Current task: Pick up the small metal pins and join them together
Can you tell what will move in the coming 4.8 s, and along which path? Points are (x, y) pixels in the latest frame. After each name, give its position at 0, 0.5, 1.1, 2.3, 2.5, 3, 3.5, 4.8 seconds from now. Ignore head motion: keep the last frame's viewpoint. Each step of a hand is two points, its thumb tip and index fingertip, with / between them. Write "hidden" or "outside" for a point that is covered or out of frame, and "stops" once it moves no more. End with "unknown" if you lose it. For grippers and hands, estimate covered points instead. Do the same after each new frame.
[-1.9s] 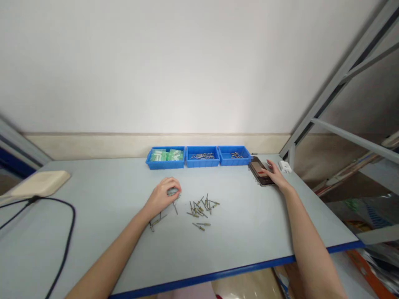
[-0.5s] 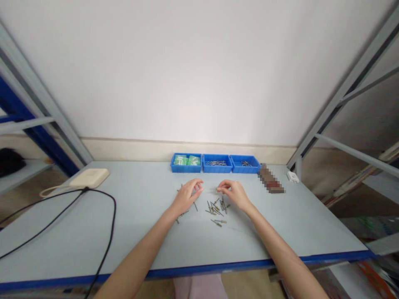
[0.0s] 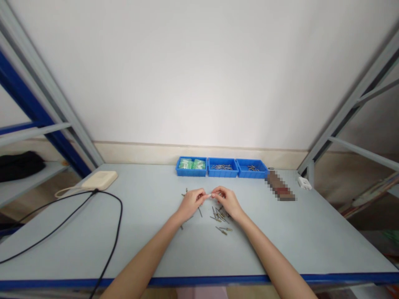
left hand: (209, 195)/(204, 203) (206, 192)/(205, 198) (207, 193)/(204, 200) (206, 196)/(205, 203) (207, 197)/(207, 203) (205, 196)/(204, 203) (205, 194)/(203, 203) (206, 194)/(208, 188)
right hand: (213, 195)/(212, 196) (214, 192)/(212, 195) (213, 194)/(215, 203) (213, 199)/(215, 207) (214, 197)/(216, 209) (212, 197)/(213, 208) (212, 197)/(214, 206) (237, 208)/(235, 201)

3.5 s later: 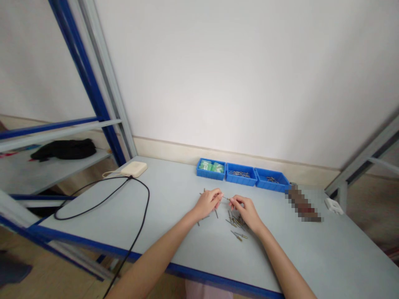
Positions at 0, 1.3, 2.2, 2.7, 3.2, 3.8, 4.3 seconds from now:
small metal pin: hidden hidden (241, 199) (226, 196) (227, 194) stops
left hand: (223, 195)/(220, 203) (224, 195)/(226, 190) (222, 192)/(223, 184) (226, 195)/(223, 199) (224, 191)/(221, 196) (224, 191)/(221, 197) (222, 190)/(221, 193)
right hand: (230, 199)/(230, 208) (253, 215)/(252, 207) (242, 198)/(242, 200) (229, 198)/(228, 197) (230, 194)/(229, 203) (231, 191)/(229, 202) (230, 192)/(228, 199)

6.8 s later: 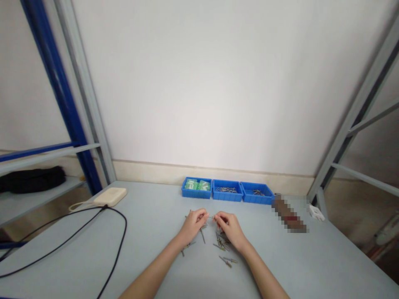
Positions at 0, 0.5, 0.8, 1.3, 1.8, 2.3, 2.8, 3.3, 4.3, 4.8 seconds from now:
small metal pin: (212, 217) (212, 217) (228, 206) hidden hidden hidden hidden hidden hidden hidden
small metal pin: hidden hidden hidden hidden (234, 231) (215, 215) stops
left hand: (210, 213)/(203, 222) (211, 213)/(204, 224) (202, 203)/(206, 214) (207, 207)/(210, 220) (207, 207)/(208, 220) (211, 215)/(210, 221) (211, 212)/(208, 219) (212, 215)/(208, 225) (213, 214)/(211, 222) (213, 215)/(209, 224)
right hand: (215, 215)/(214, 224) (216, 217)/(215, 226) (229, 202)/(228, 209) (256, 212)/(259, 208) (236, 230)/(236, 230) (217, 217)/(216, 216) (217, 217)/(216, 229) stops

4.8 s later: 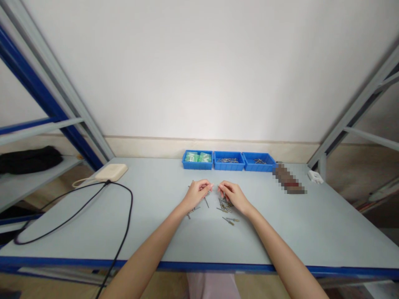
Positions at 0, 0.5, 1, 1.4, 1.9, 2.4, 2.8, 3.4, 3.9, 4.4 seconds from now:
small metal pin: (217, 187) (250, 155) hidden hidden hidden hidden hidden hidden hidden hidden
small metal pin: hidden hidden hidden hidden (228, 195) (217, 189) (220, 191) (220, 186) stops
left hand: (213, 185)/(210, 193) (208, 179)/(210, 189) (211, 183)/(213, 192) (211, 183)/(211, 193) (210, 183)/(211, 193) (213, 186)/(212, 195) (217, 190)/(216, 195) (216, 187)/(215, 193) stops
right hand: (219, 186)/(219, 195) (248, 153)/(248, 165) (239, 201)/(239, 198) (233, 204)/(234, 201) (231, 197)/(231, 198) (216, 189)/(216, 191) (220, 190)/(220, 192) (223, 184)/(224, 195) (221, 187)/(224, 200) (221, 189)/(228, 200)

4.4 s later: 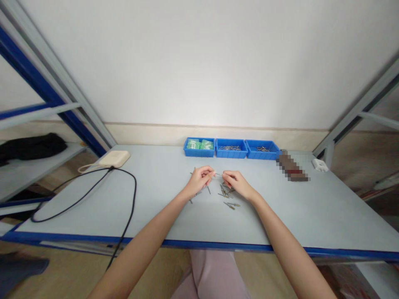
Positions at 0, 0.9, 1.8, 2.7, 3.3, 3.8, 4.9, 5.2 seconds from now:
small metal pin: (220, 174) (218, 174) (267, 149) hidden hidden hidden hidden hidden
small metal pin: hidden hidden hidden (222, 178) (218, 174) (218, 172) (215, 170) (215, 171)
left hand: (216, 172)/(214, 178) (217, 173)/(213, 179) (201, 161)/(205, 173) (212, 175)/(212, 174) (211, 171)/(210, 166) (214, 172)/(212, 178) (211, 169)/(209, 175) (211, 168)/(209, 174)
right hand: (222, 175)/(229, 186) (220, 174)/(220, 179) (264, 146)/(264, 151) (226, 178)/(226, 181) (217, 173)/(219, 175) stops

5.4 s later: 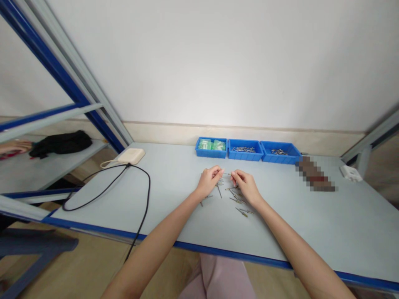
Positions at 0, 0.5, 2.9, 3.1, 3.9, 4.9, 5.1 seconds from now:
right hand: (232, 173)/(231, 183) (241, 171)/(242, 179) unknown

